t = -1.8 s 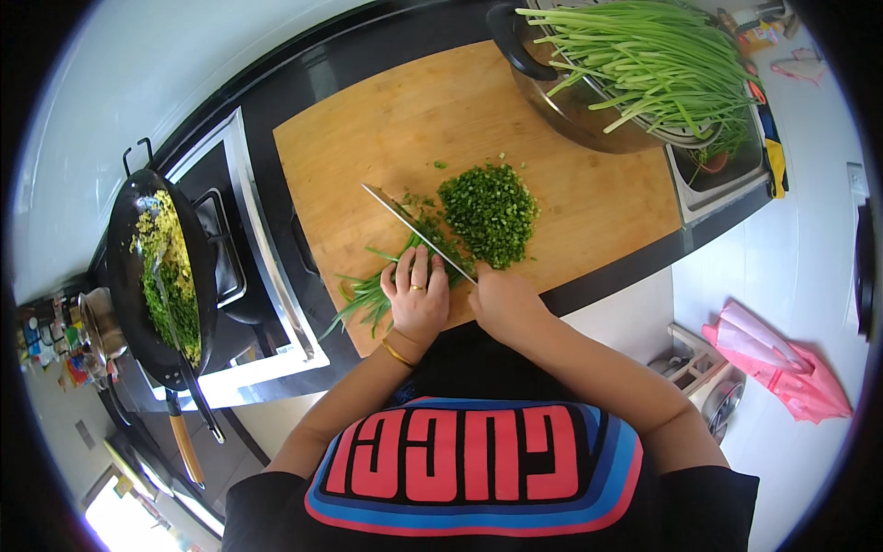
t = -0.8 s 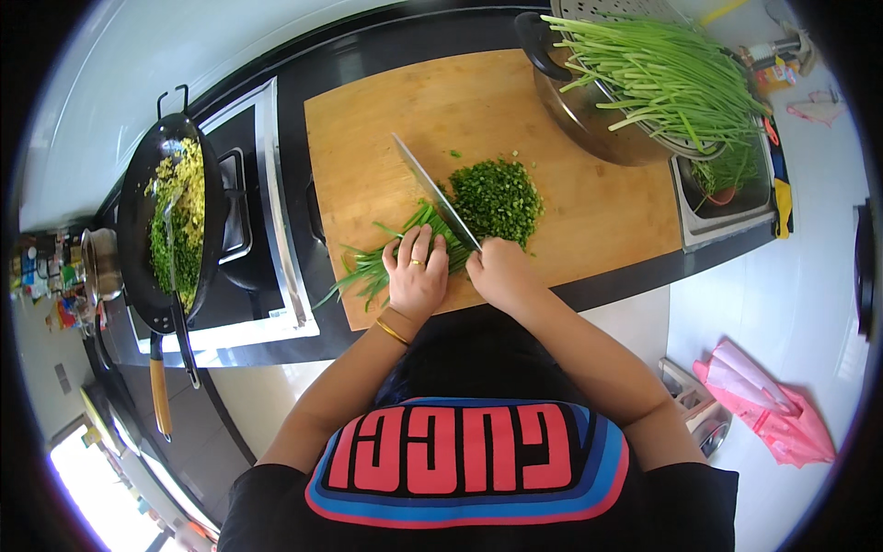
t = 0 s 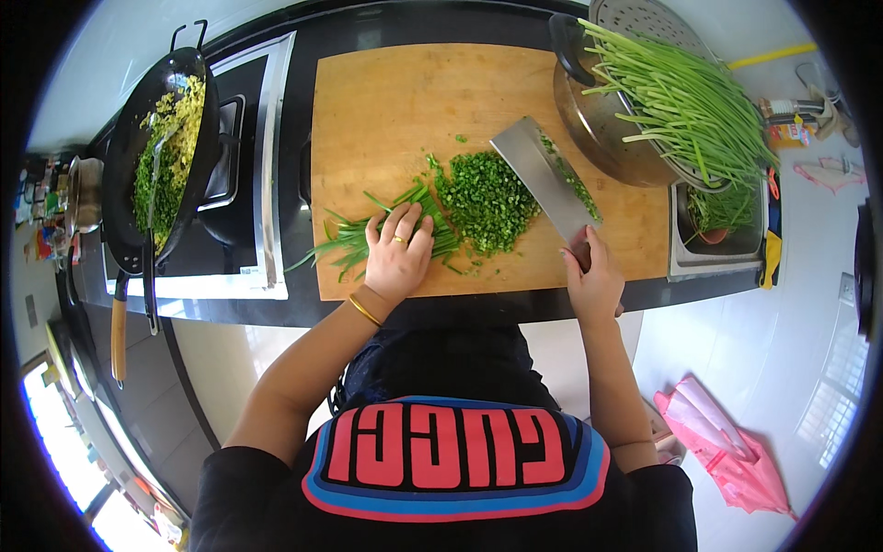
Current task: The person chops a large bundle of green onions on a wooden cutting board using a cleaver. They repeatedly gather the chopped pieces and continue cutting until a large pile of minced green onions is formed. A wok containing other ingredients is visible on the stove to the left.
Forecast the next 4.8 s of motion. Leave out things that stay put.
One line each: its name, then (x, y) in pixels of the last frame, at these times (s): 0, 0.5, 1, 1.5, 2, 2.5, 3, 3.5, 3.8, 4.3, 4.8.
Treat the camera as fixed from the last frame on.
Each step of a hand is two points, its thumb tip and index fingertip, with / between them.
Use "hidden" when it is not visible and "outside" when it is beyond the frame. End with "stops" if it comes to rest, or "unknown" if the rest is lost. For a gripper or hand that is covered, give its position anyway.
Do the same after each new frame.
steel cleaver with wooden handle: (549, 186) (568, 195) (545, 180) stops
right hand: (565, 251)/(590, 226) (570, 254)/(596, 234) (556, 236)/(565, 222) (501, 194)/(500, 186) (519, 188)/(516, 186) (514, 191)/(521, 196) (504, 197)/(509, 193) (478, 199)/(477, 196) (481, 195)/(479, 191) (510, 182)/(493, 188) (557, 185)/(539, 207)

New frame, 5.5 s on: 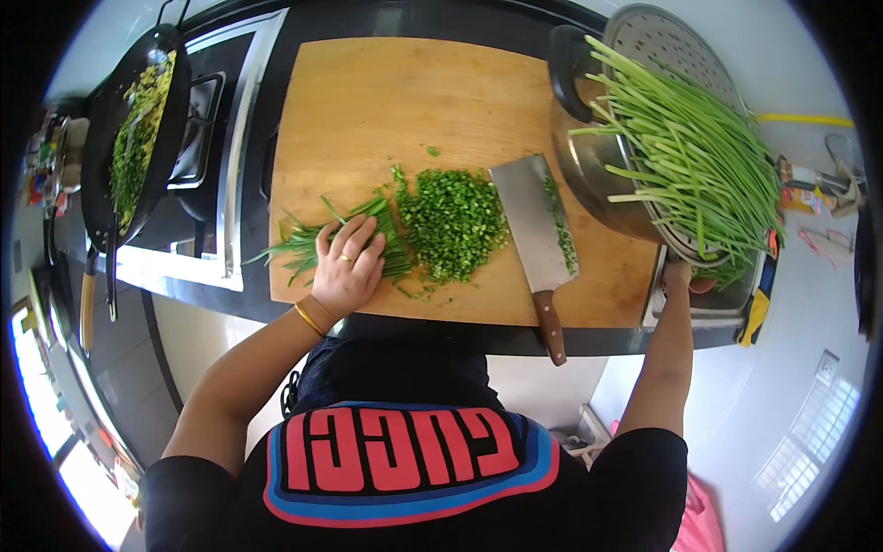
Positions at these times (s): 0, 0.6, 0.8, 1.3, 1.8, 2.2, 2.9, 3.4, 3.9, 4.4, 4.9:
right hand: (665, 258)/(664, 253) (588, 245)/(593, 242) (461, 226)/(467, 219) (469, 216)/(473, 213) (466, 217)/(472, 214) (495, 210)/(490, 209) (481, 223)/(486, 221) (473, 226)/(477, 220) (485, 229)/(490, 224) (542, 231)/(552, 243) (686, 266)/(688, 265)

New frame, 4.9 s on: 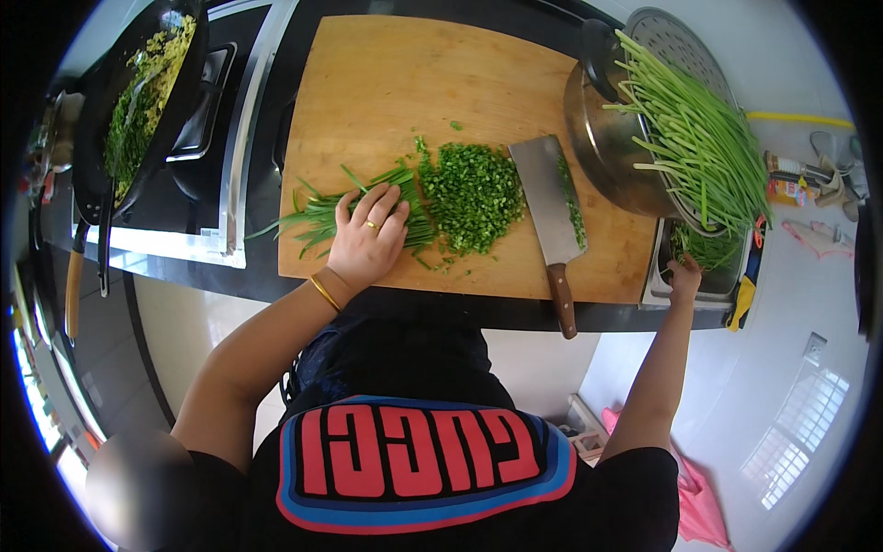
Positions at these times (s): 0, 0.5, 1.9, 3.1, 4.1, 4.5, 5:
steel cleaver with wooden handle: (549, 206) (549, 206) (549, 206) (549, 206) (541, 214) (440, 239) (423, 229)
right hand: (679, 255)/(681, 254) (584, 230)/(587, 227) (509, 189)/(508, 192) (661, 247)/(663, 244) (544, 269)/(565, 249) (476, 300)/(485, 289) (462, 302)/(470, 303)

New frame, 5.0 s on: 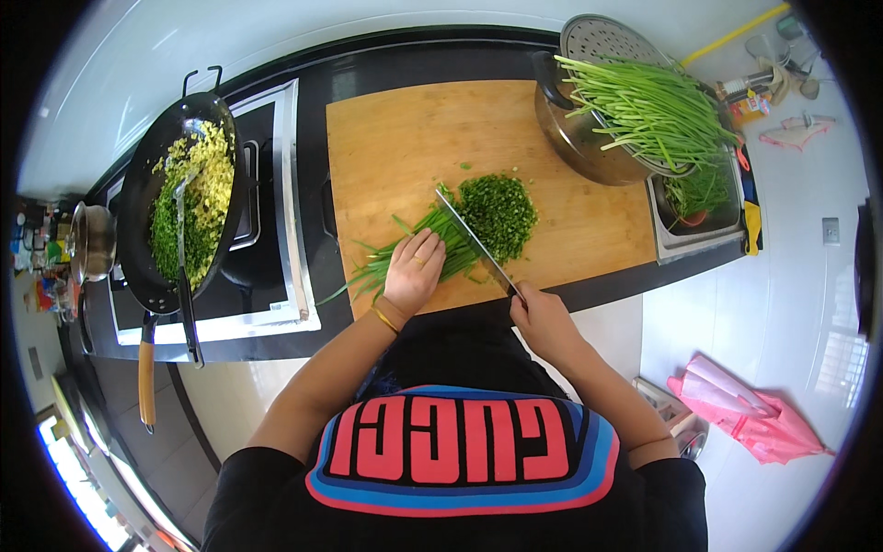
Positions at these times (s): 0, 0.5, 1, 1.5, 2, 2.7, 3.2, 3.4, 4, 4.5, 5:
steel cleaver with wooden handle: (475, 240) (469, 233) (468, 229) (479, 224) (489, 224) (475, 241) (453, 218) (467, 233) (445, 212) (460, 213) (471, 237)
left hand: (440, 258)/(443, 243) (438, 264)/(442, 246) (439, 263)/(443, 245) (441, 264)/(443, 247) (451, 277)/(445, 250) (448, 269)/(446, 247) stops
right hand: (512, 301)/(519, 300) (505, 292)/(512, 292) (500, 284)/(505, 285) (515, 285)/(522, 290) (518, 285)/(524, 290) (515, 302)/(523, 307) (490, 277)/(494, 276) (498, 287)/(502, 286) (474, 261)/(481, 262) (484, 257)/(489, 259) (504, 285)/(512, 290)

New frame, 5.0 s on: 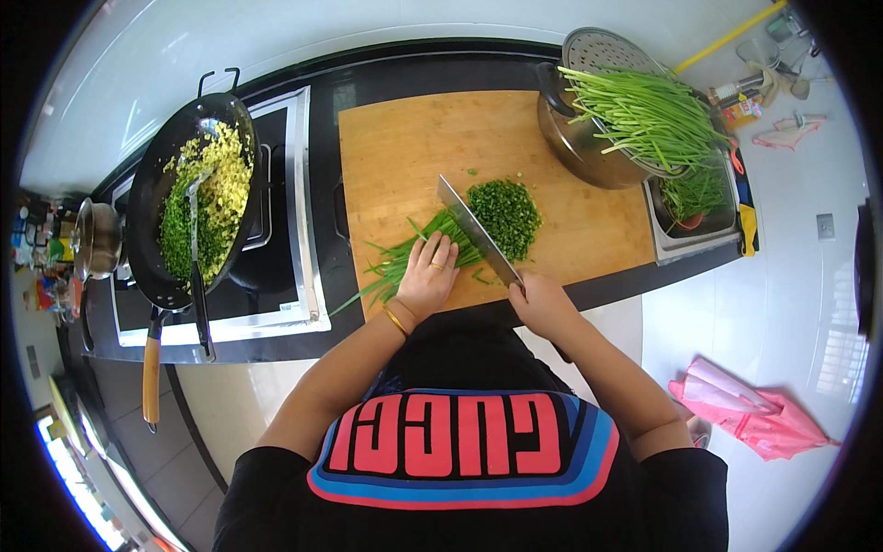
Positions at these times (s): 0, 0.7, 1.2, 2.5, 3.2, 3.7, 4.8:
steel cleaver with wooden handle: (481, 236) (465, 228) (477, 248) (485, 246) (465, 235) (462, 231) (480, 240)
right hand: (511, 284)/(518, 290) (496, 280)/(498, 279) (508, 297)/(510, 298) (517, 303)/(525, 308) (494, 289)/(499, 289) (497, 287)/(501, 287) (516, 293)/(524, 300)

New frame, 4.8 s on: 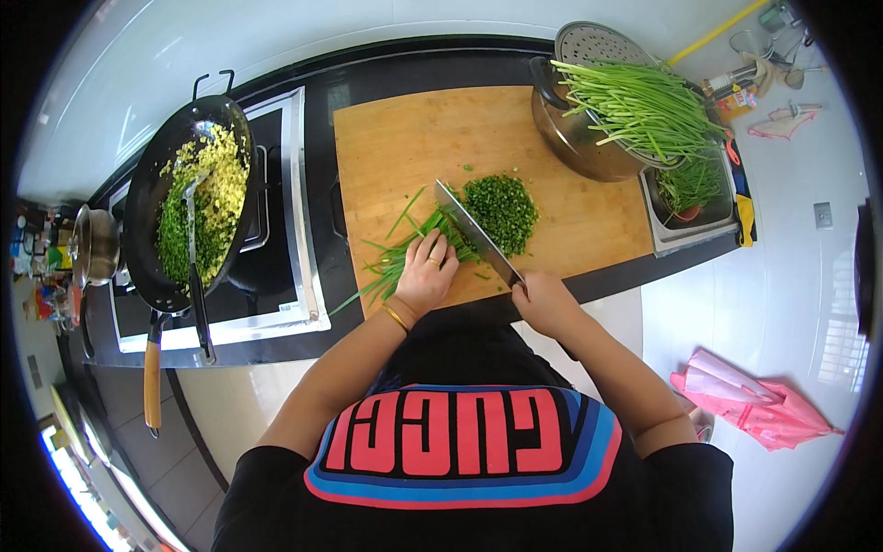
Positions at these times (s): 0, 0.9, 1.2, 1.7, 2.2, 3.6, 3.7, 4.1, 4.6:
steel cleaver with wooden handle: (477, 236) (463, 234) (447, 219) (465, 231) (485, 197) (494, 226) (487, 231) (478, 240) (455, 221)
left hand: (450, 264)/(451, 251) (450, 267)/(451, 252) (449, 268)/(451, 252) (449, 263)/(451, 251) (455, 261)/(445, 245) stops
right hand: (515, 287)/(523, 294) (498, 285)/(503, 286) (480, 267)/(485, 266) (496, 278)/(502, 280) (510, 249)/(509, 254) (518, 282)/(523, 291) (515, 285)/(522, 294) (502, 293)/(508, 300) (479, 271)/(486, 276)

